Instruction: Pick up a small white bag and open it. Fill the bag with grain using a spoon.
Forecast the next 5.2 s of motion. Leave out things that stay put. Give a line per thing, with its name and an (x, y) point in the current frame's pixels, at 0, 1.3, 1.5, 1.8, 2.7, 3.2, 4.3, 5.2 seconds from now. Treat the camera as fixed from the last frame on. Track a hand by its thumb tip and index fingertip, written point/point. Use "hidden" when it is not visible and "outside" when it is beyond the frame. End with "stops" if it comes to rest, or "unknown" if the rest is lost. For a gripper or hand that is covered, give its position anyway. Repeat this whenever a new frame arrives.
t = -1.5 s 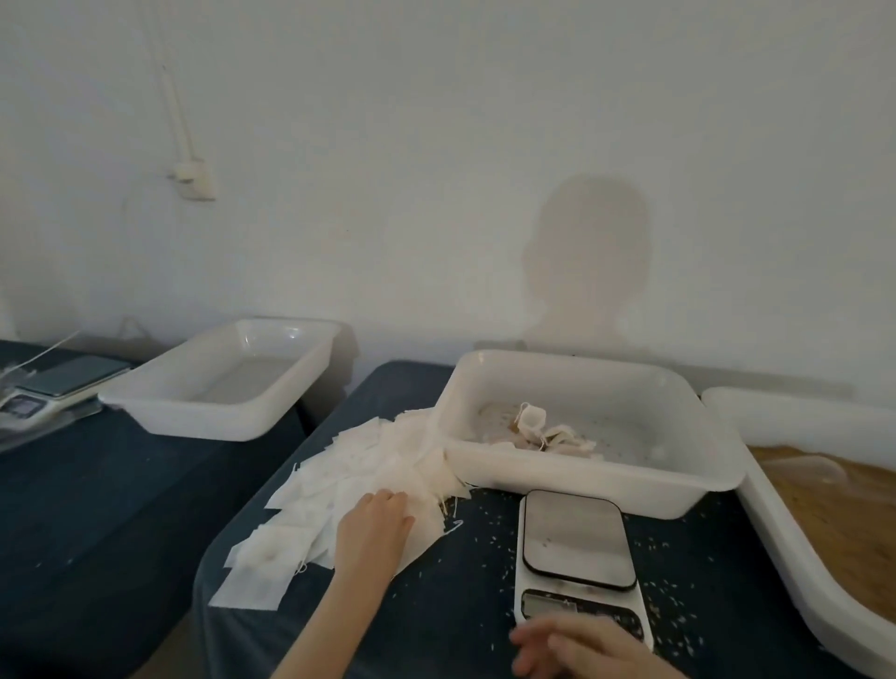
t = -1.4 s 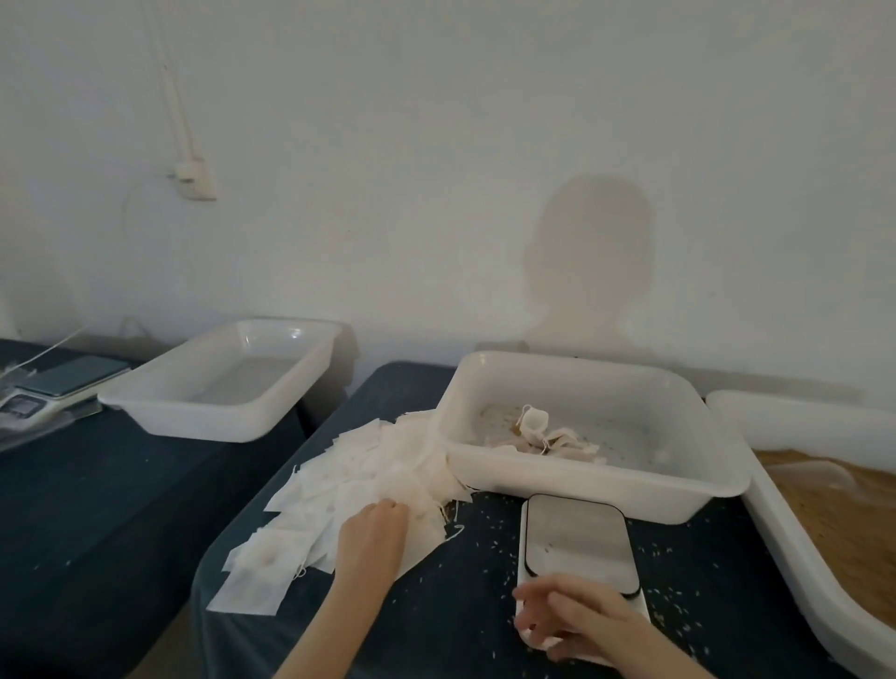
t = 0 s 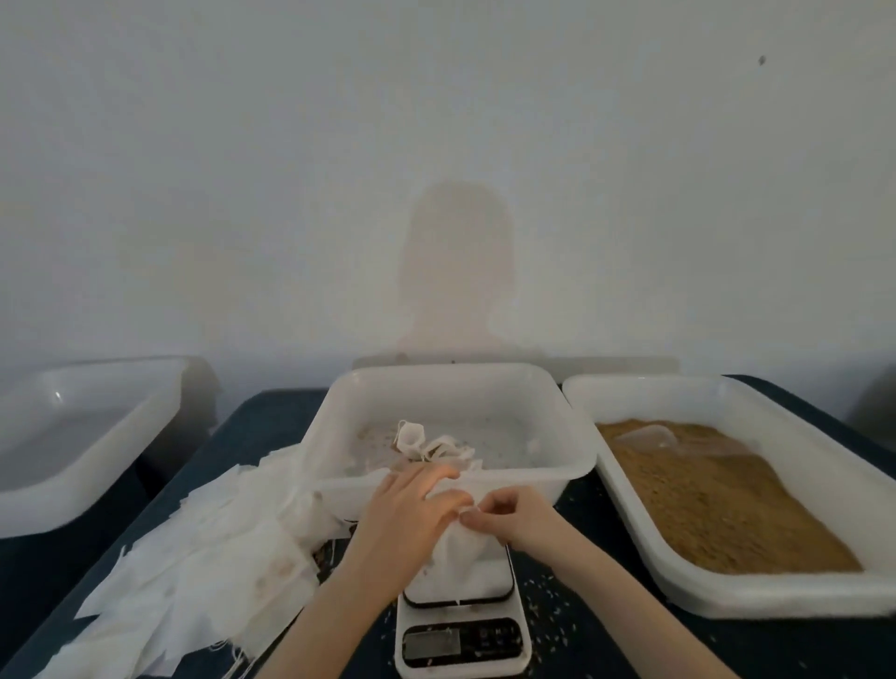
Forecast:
small white drawstring bag: (456, 552) (481, 541) (478, 535) (473, 539) (513, 489) (515, 492) (566, 489) (581, 497)
clear plastic scoop: (675, 442) (675, 442) (675, 442) (675, 442) (669, 441) (714, 442) (725, 448) (708, 462)
left hand: (459, 538)/(471, 516) (500, 500)/(506, 485) (508, 556)/(498, 482) (493, 541)/(488, 517) (527, 501)/(516, 486) (532, 504)/(526, 496) (596, 490)/(585, 477) (638, 494)/(610, 463)
right hand: (454, 514)/(474, 526) (494, 523)/(491, 540) (483, 518)/(503, 546) (476, 534)/(487, 557) (705, 453)/(695, 447) (707, 438)/(742, 456) (769, 461)/(737, 453) (736, 462)/(709, 455)

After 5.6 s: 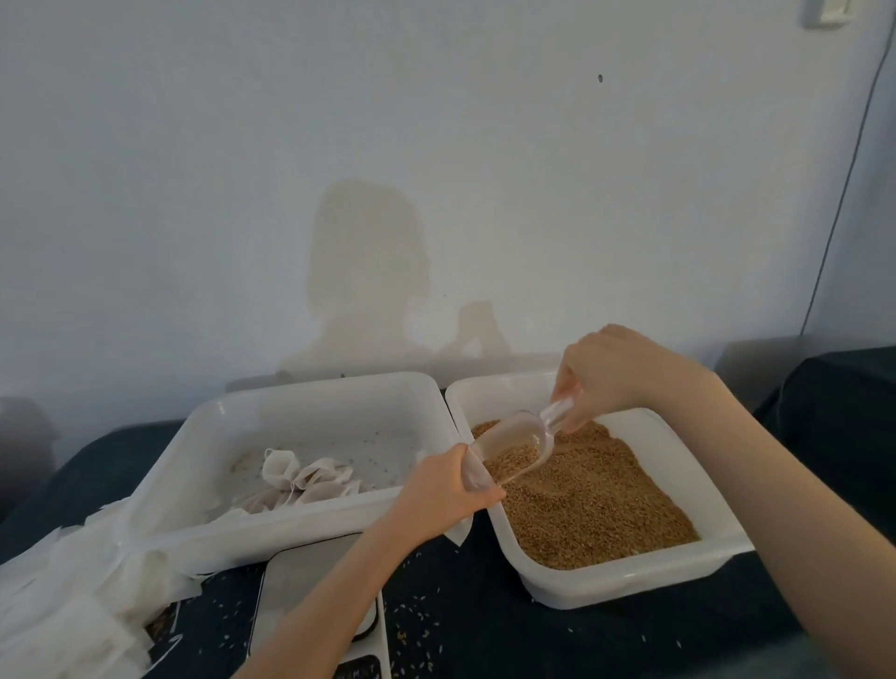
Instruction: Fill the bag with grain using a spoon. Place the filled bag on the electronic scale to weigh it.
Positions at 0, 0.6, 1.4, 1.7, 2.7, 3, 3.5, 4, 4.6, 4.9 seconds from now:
small white drawstring bag: (468, 498) (487, 497) (419, 498) (365, 529) (310, 573) (308, 574) (308, 574) (286, 581) (338, 436) (361, 490)
clear plastic scoop: (532, 433) (526, 401) (540, 460) (536, 486) (533, 492) stops
left hand: (509, 491)/(482, 463) (524, 475)/(502, 460) (428, 470)/(433, 465) (388, 512)/(385, 513) (266, 622)/(273, 556) (226, 599)/(239, 556) (198, 587)/(214, 567) (268, 575)/(283, 548) (320, 407)/(325, 408) (347, 483)/(354, 481)
right hand: (550, 426)/(547, 406) (541, 372)/(518, 357) (551, 468)/(572, 479) (545, 493)/(573, 508) (367, 554)/(367, 565) (357, 557)/(357, 567) (365, 554)/(367, 573) (259, 616)/(262, 568) (337, 407)/(324, 411) (371, 470)/(362, 480)

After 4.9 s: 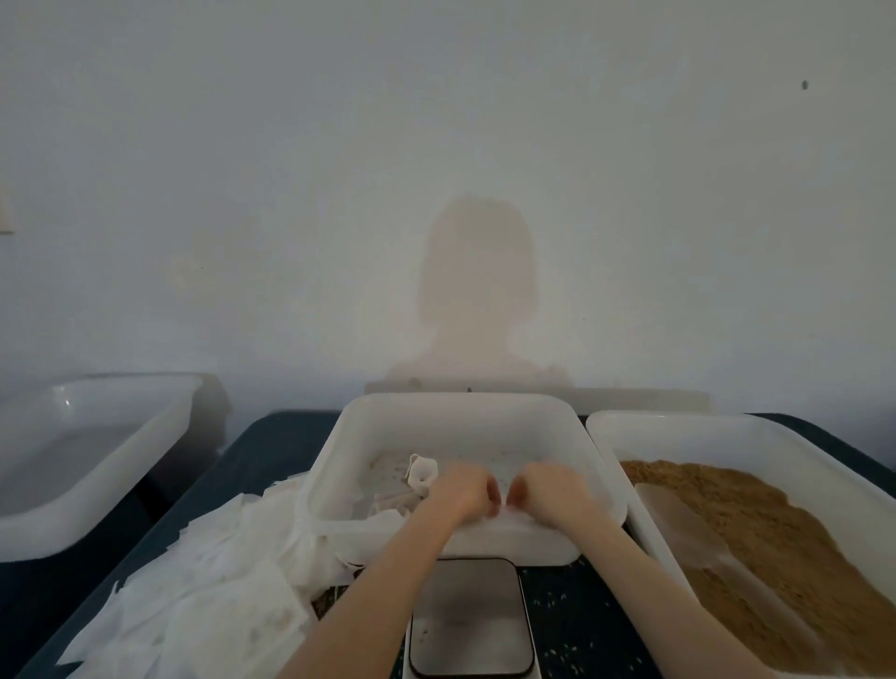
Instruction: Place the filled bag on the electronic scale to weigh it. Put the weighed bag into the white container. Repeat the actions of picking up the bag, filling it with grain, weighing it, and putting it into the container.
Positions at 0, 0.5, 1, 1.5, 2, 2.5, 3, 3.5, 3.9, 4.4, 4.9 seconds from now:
small white drawstring bag: hidden hidden (261, 632) (264, 624) (310, 594) (367, 628) (385, 608) (383, 626) (406, 626) (435, 572) (574, 531)
left hand: (493, 503)/(497, 501) (379, 522)/(378, 532) (272, 643)/(288, 636) (281, 617)/(280, 616) (298, 611)/(302, 613) (356, 564)/(360, 574) (359, 548)/(352, 559) (386, 557)/(378, 567) (406, 559)/(400, 576) (450, 590)/(437, 577) (580, 554)/(575, 528)
right hand: (517, 494)/(505, 501) (472, 501)/(452, 512) (368, 637)/(349, 658) (343, 646)/(319, 671) (332, 573)/(320, 596) (332, 591)/(356, 611) (389, 567)/(381, 576) (405, 606)/(407, 632) (421, 585)/(436, 621) (450, 570)/(475, 592) (705, 549)/(716, 535)

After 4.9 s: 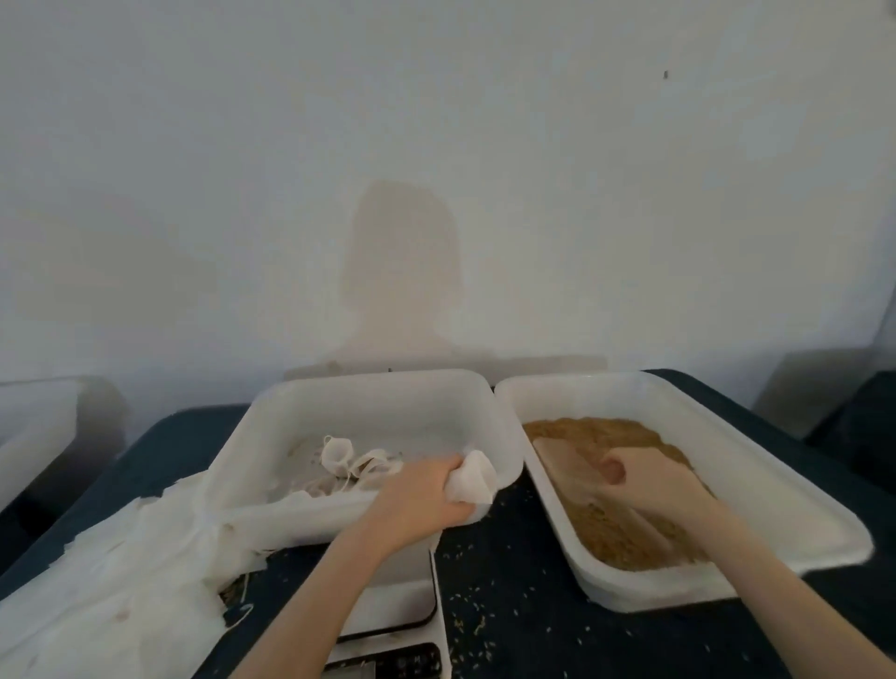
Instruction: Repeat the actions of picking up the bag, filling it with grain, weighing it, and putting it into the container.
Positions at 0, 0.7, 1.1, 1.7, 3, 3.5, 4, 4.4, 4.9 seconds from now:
clear plastic scoop: (595, 483) (642, 498) (638, 502) (615, 460) (562, 431) (543, 411) (571, 455) (612, 498) (597, 504)
small white drawstring bag: (470, 484) (504, 494) (504, 496) (492, 488) (487, 487) (495, 496) (484, 498) (422, 548) (390, 554)
left hand: (476, 504)/(472, 482) (518, 512)/(514, 492) (522, 515)/(515, 497) (515, 507)/(505, 479) (527, 497)/(504, 460) (528, 494)/(502, 471) (508, 488)/(496, 467) (424, 528)/(436, 523) (368, 556)/(373, 523)
right hand: (585, 486)/(596, 473) (673, 488)/(658, 484) (657, 503)/(659, 513) (651, 480)/(632, 466) (600, 404)/(557, 386) (596, 379)/(539, 377) (615, 438)/(586, 428) (621, 495)/(651, 509) (455, 483)/(451, 485)

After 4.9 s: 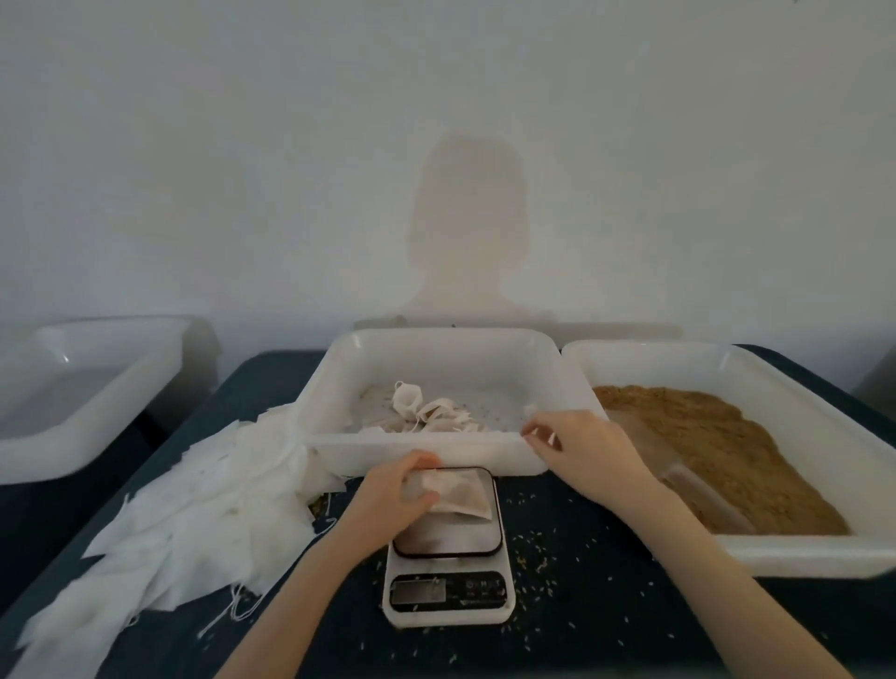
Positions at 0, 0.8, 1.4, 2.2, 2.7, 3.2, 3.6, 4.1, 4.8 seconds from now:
clear plastic scoop: (672, 469) (672, 469) (672, 469) (672, 469) (660, 454) (702, 462) (716, 469) (735, 447) (693, 426)
small white drawstring bag: (455, 493) (452, 495) (414, 489) (451, 442) (569, 439) (591, 452) (581, 445) (575, 444) (558, 448)
left hand: (438, 490)/(443, 462) (359, 505)/(376, 503) (371, 515)/(388, 512) (473, 460)/(470, 426) (575, 462)/(571, 431) (594, 474)/(596, 441) (589, 468)/(591, 436) (588, 465)/(588, 432) (568, 465)/(564, 439)
right hand: (525, 432)/(520, 434) (505, 490)/(497, 491) (394, 479)/(424, 479) (461, 419)/(466, 437) (662, 436)/(667, 447) (741, 470)/(735, 445) (760, 458)/(730, 460) (778, 462)/(747, 447) (735, 458)/(693, 425)

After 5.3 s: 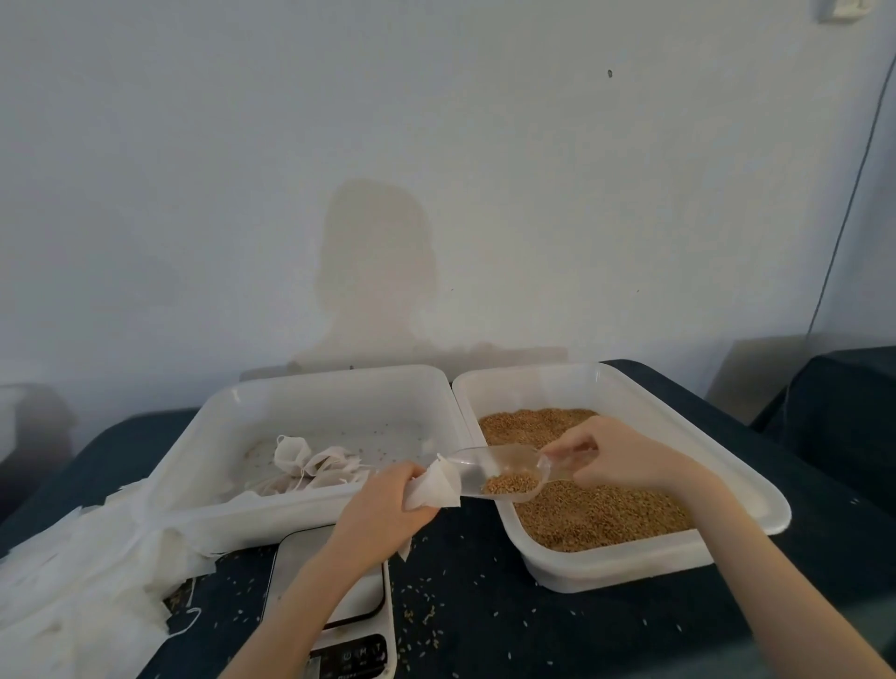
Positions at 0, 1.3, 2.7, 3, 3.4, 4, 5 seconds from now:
clear plastic scoop: (525, 468) (510, 427) (551, 490) (568, 500) stops
small white drawstring bag: (433, 490) (438, 497) (356, 541) (340, 545) (333, 549) (333, 549) (314, 476)
left hand: (441, 503)/(431, 475) (463, 483)/(445, 465) (327, 521)/(350, 525) (314, 549)/(330, 533) (240, 571)/(253, 561) (243, 586)/(262, 580) (246, 587)/(264, 585)
right hand: (574, 481)/(530, 461) (543, 415)/(498, 402) (569, 494)/(571, 500) (442, 459)/(435, 450) (397, 540)/(390, 545) (398, 553)/(389, 554) (311, 437)/(293, 435)

